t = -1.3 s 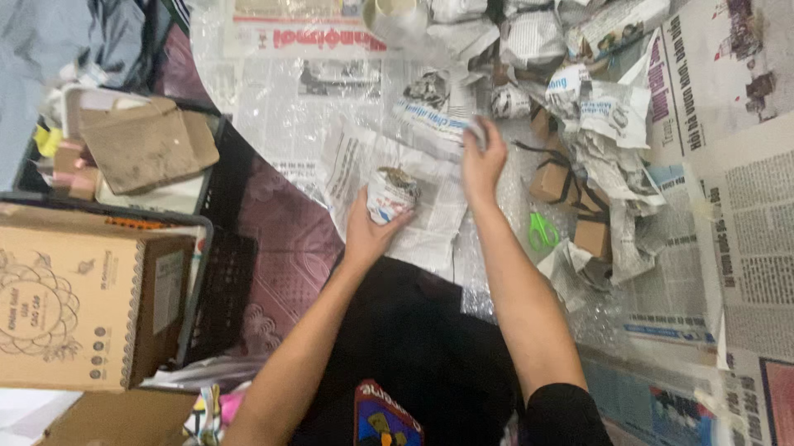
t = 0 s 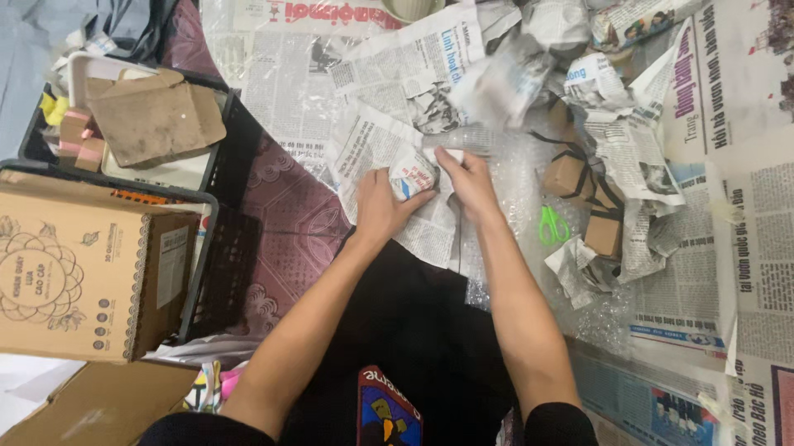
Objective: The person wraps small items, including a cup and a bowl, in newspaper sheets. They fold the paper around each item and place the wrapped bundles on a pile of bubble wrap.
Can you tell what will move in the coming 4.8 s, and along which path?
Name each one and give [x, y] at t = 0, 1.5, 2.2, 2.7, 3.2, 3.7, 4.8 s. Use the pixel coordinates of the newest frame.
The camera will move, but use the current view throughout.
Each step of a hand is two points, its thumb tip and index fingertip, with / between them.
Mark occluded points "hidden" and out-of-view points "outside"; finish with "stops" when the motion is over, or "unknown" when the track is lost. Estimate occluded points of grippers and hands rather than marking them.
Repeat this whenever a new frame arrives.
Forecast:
small paper-covered cup: [412, 181] [398, 193] [431, 200] [438, 203] [439, 200] [440, 200] [444, 222]
newspaper sheet with green and yellow print: [395, 186] [385, 188] [416, 196] [439, 204] [443, 204] [437, 209] [449, 220]
left hand: [434, 195]/[391, 171] [393, 203]/[374, 171] [438, 243]/[412, 211] [446, 201]/[437, 178] [435, 199]/[439, 178] [429, 196]/[442, 177] [454, 221]/[442, 201]
right hand: [440, 150]/[432, 153] [407, 153]/[413, 157] [462, 167]/[464, 165] [469, 174]/[463, 181] [474, 173]/[469, 160] [442, 187]/[452, 173] [470, 189]/[464, 186]

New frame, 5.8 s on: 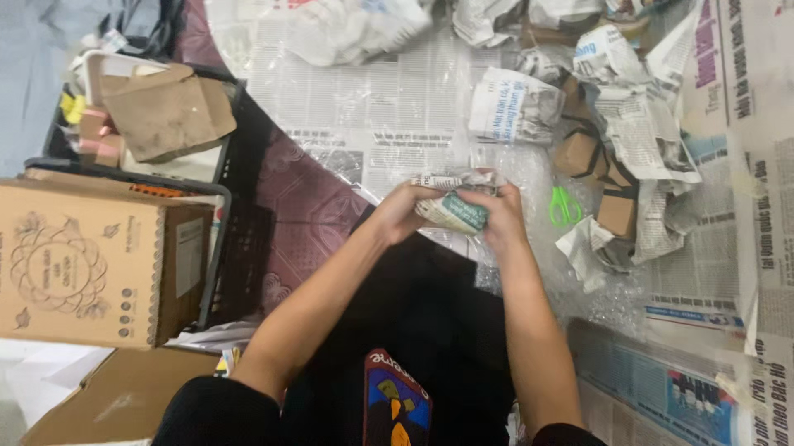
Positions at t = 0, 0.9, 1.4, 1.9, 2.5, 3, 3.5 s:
small paper-covered cup: [452, 207] [449, 213] [449, 237] [465, 226] [478, 207] [473, 128] [459, 81]
newspaper sheet with green and yellow print: [453, 204] [450, 212] [449, 237] [465, 226] [478, 207] [473, 128] [459, 81]
left hand: [441, 193]/[454, 191] [428, 189]/[441, 185] [469, 234]/[466, 210] [492, 198]/[477, 204] [508, 190]/[500, 182] [497, 100]/[489, 91] [462, 44]/[454, 44]
right hand: [463, 198]/[472, 178] [439, 224]/[463, 193] [473, 218]/[448, 210] [491, 207]/[466, 197] [494, 186]/[474, 177] [507, 118]/[486, 105] [493, 64]/[477, 61]

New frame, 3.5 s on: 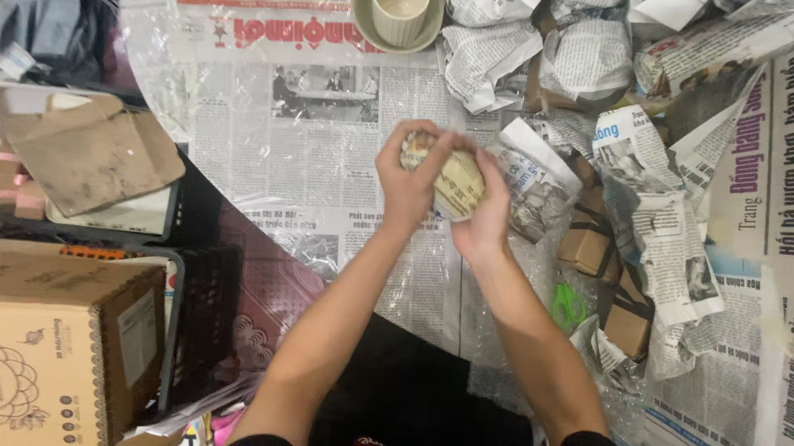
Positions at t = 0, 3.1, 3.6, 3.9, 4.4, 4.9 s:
cream ribbed ceramic cup: [399, 17] [418, 106] [652, 213] [584, 283] [475, 308] [484, 324]
newspaper sheet with red and blue lettering: [536, 180] [536, 180] [500, 213] [474, 266] [455, 319] [453, 329]
left hand: [449, 137]/[438, 134] [416, 116]/[424, 109] [469, 263]/[480, 242] [432, 328]/[445, 322] [451, 383]/[461, 377] [399, 375]/[403, 377]
right hand: [485, 152]/[466, 142] [470, 132]/[467, 121] [662, 241]/[675, 228] [582, 313]/[594, 285] [473, 355]/[482, 315] [465, 359]/[489, 341]

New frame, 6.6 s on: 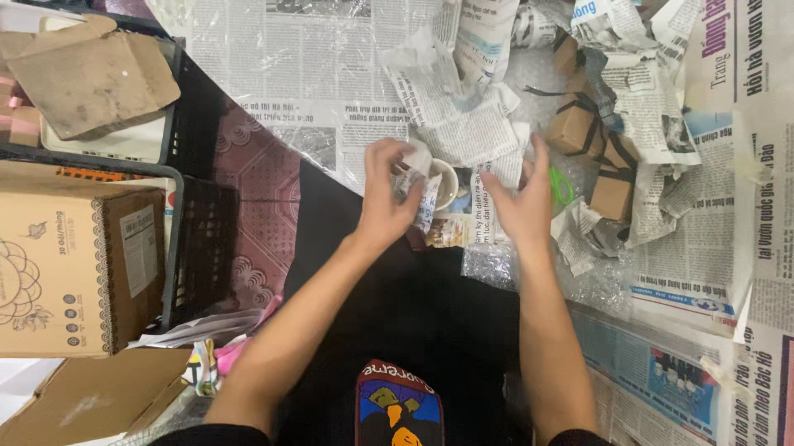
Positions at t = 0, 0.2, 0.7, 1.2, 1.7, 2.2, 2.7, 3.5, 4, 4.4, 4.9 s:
cream ribbed ceramic cup: [435, 185] [439, 181] [440, 177] [434, 169] [438, 168] [435, 170] [434, 171] [440, 176] [429, 173] [429, 197] [437, 188]
newspaper sheet with red and blue lettering: [462, 202] [462, 200] [463, 200] [471, 172] [477, 180] [475, 176] [450, 193] [447, 190] [429, 181] [427, 201] [434, 193]
newspaper sheet with blue headline: [462, 111] [462, 111] [461, 113] [520, 44] [520, 59] stops
left hand: [421, 182]/[408, 144] [430, 173]/[395, 124] [431, 173]/[404, 123] [416, 167]/[416, 146] [424, 166]/[424, 154] [430, 152]/[411, 134] [433, 167]/[443, 136] [431, 171]/[452, 144] [416, 156]/[441, 130] [435, 165]/[455, 157] [427, 178]/[452, 159]
right hand: [485, 174]/[534, 132] [479, 165]/[519, 125] [487, 129]/[494, 120] [567, 22]/[572, 12] [496, 101]/[502, 93] [488, 118]/[500, 104] [440, 172]/[438, 159] [444, 176]/[453, 132] [436, 258]/[465, 182] [424, 221]/[430, 180] [436, 182]/[452, 151]

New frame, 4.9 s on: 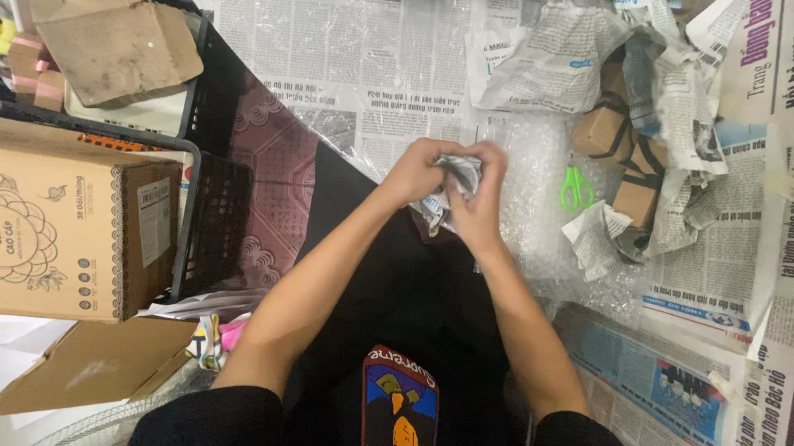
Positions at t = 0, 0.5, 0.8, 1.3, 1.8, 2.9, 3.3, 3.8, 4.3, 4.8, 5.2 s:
cream ribbed ceramic cup: [452, 186] [458, 201] [457, 203] [454, 182] [455, 186] [452, 185] [390, 124] [452, 139] [453, 140] [450, 141] [443, 136]
newspaper sheet with red and blue lettering: [449, 190] [458, 205] [457, 205] [454, 182] [455, 186] [454, 185] [394, 124] [454, 139] [453, 140] hidden hidden
newspaper sheet with blue headline: [546, 64] [546, 64] [546, 64] [546, 64] [546, 64] [546, 64] [535, 88] [475, 121] [460, 122] [432, 121] [436, 108]
left hand: [442, 175]/[468, 157] [460, 235]/[469, 161] [461, 235]/[469, 169] [467, 208]/[481, 164] [467, 205]/[477, 157] [466, 203]/[467, 161] [421, 133]/[414, 105] [471, 158]/[473, 129] [470, 156]/[452, 96] [460, 168]/[423, 75] [445, 173]/[429, 82]
right hand: [450, 180]/[470, 150] [467, 195]/[464, 150] [468, 191]/[457, 152] [474, 201]/[490, 166] [472, 201]/[481, 170] [502, 137]/[556, 87] [521, 140]/[513, 132] [493, 194]/[508, 179] [501, 141]/[504, 133] [492, 134]/[459, 109] [452, 147]/[461, 95]

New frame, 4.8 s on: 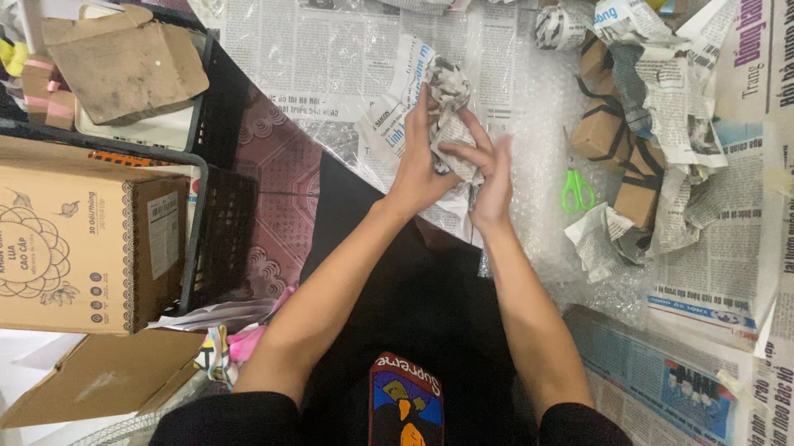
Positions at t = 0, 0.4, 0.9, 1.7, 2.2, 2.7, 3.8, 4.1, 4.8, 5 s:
cream ribbed ceramic cup: [452, 149] [445, 144] [444, 144] [451, 140] [448, 144] [452, 140] [445, 144] [433, 143] [442, 149] [443, 149]
newspaper sheet with blue headline: [434, 130] [438, 118] [439, 126] [457, 132] [450, 146] [453, 149] [447, 158] [435, 164] [442, 152] [445, 149]
left hand: [462, 174]/[423, 86] [447, 179]/[430, 92] [387, 102]/[348, 93] [462, 113]/[454, 109] [445, 134]/[437, 108] [433, 137]/[439, 85] [435, 134]/[426, 117] [429, 137]/[426, 120] [439, 142]/[426, 123] [437, 148]/[429, 142]
right hand: [493, 141]/[460, 117] [453, 154]/[461, 103] [449, 136]/[449, 90] [457, 132]/[475, 71] [457, 148]/[454, 91] [455, 140]/[462, 107] [457, 134]/[464, 103] [465, 194]/[460, 165] [455, 153]/[457, 149] [455, 166]/[451, 160]

